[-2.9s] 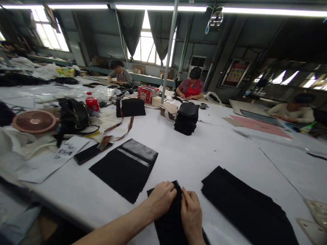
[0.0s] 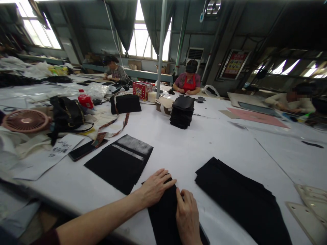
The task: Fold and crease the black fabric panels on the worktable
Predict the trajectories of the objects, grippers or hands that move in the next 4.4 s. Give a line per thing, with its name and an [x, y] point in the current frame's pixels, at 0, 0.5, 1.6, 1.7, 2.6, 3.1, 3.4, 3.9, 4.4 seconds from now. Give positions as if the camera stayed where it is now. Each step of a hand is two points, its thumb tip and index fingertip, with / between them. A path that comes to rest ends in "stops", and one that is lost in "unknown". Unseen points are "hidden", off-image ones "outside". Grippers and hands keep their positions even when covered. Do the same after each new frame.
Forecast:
black fabric panel: [168, 216] [169, 215] [180, 228] [181, 230] [190, 237] [199, 238] [202, 239] [204, 239] [198, 232]
left hand: [167, 189]/[176, 181] [167, 184]/[176, 176] [173, 196]/[186, 191] [175, 197]/[186, 192] [182, 212]/[196, 208] [187, 220]/[202, 216] [189, 221]/[203, 218] [191, 228]/[207, 224] [190, 227]/[205, 221]
right hand: [181, 200]/[176, 189] [182, 192]/[176, 182] [195, 215]/[187, 201] [196, 217]/[188, 203] [204, 230]/[195, 215] [207, 236]/[199, 222] [209, 240]/[201, 226] outside/[208, 240] outside/[205, 227]

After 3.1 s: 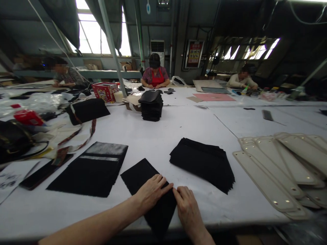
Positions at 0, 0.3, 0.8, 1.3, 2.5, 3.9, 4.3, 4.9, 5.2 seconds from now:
black fabric panel: [152, 195] [152, 194] [152, 194] [152, 193] [200, 160] [191, 159] stops
black fabric panel: [86, 175] [86, 175] [86, 175] [86, 175] [86, 175] [68, 174] [99, 183] [149, 197] [143, 197]
left hand: [163, 193]/[174, 184] [165, 193]/[175, 186] [167, 196]/[179, 188] [166, 196]/[177, 187] [162, 153]/[163, 153] [43, 163]/[51, 163] unknown
right hand: [179, 196]/[172, 190] [180, 198]/[174, 192] [187, 204]/[179, 199] [184, 206]/[177, 191] [203, 151]/[198, 146] [112, 168]/[107, 169] [110, 168]/[106, 169] [152, 174]/[154, 180] [150, 172]/[148, 169]

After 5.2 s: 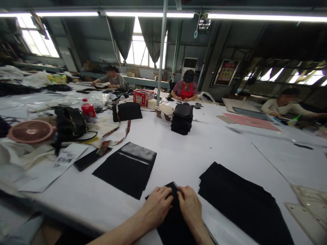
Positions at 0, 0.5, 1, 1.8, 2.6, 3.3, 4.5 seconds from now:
black fabric panel: [175, 221] [166, 206] [165, 198] [163, 198] [174, 214] [183, 227] outside
left hand: [172, 207]/[174, 203] [170, 192]/[176, 183] [170, 191]/[175, 182] [169, 190]/[173, 179] [169, 192]/[177, 185] [171, 199]/[180, 190] [181, 214]/[191, 206]
right hand: [180, 192]/[177, 188] [180, 195]/[174, 186] [179, 196]/[173, 186] [178, 196]/[172, 187] [181, 200]/[176, 189] [189, 211]/[181, 199] [204, 235]/[195, 219]

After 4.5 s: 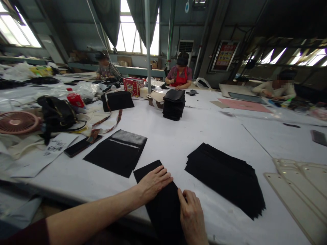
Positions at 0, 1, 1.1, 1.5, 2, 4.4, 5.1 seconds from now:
black fabric panel: [162, 203] [162, 200] [161, 200] [160, 198] [160, 197] hidden [223, 175]
black fabric panel: [113, 157] [113, 157] [113, 157] [113, 157] [113, 157] [113, 157] [101, 154]
left hand: [165, 186]/[175, 180] [173, 199]/[184, 192] [174, 201]/[186, 194] [177, 206]/[190, 200] [180, 211]/[193, 206] [156, 152]/[155, 147] [113, 154]/[116, 157]
right hand: [185, 201]/[178, 189] [194, 214]/[186, 200] [194, 215]/[186, 201] [198, 219]/[189, 204] [202, 227]/[193, 211] unknown

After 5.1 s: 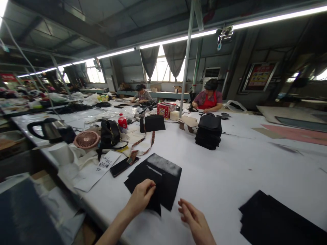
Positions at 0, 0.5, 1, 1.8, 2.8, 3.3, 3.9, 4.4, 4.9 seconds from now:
black fabric panel: [144, 185] outside outside outside outside outside outside outside outside
left hand: [155, 187]/[157, 191] outside [202, 226]/[205, 228] [201, 222]/[209, 213] [201, 214]/[210, 207] [202, 213]/[210, 207] [200, 216]/[213, 212] [201, 221]/[215, 217] [205, 226]/[220, 222]
right hand: [186, 204]/[179, 201] [218, 236]/[216, 242] [216, 226]/[209, 216] [213, 231]/[202, 215] [211, 220]/[205, 210] [219, 231]/[210, 216] [225, 240]/[214, 222] outside/[218, 230] outside/[224, 244]

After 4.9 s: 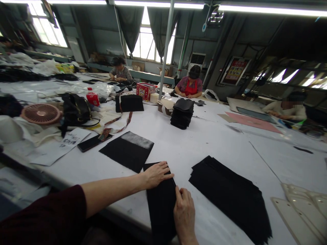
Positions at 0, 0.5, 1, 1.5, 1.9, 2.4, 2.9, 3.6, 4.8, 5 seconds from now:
black fabric panel: [162, 203] [163, 202] [163, 202] [164, 203] [163, 202] [164, 201] [164, 200] [164, 199] [198, 200] [206, 200]
left hand: [164, 179]/[175, 175] [165, 181]/[177, 177] [168, 185]/[177, 181] [170, 190]/[178, 188] [171, 196]/[182, 193] [174, 204]/[186, 201] [176, 211]/[189, 208] [177, 220]/[192, 214] unknown
right hand: [181, 198]/[175, 187] [184, 205]/[177, 192] [185, 208]/[178, 195] [186, 212]/[180, 200] [188, 217]/[182, 204] [190, 222]/[184, 209] [192, 225]/[186, 214] [200, 240]/[192, 225] unknown

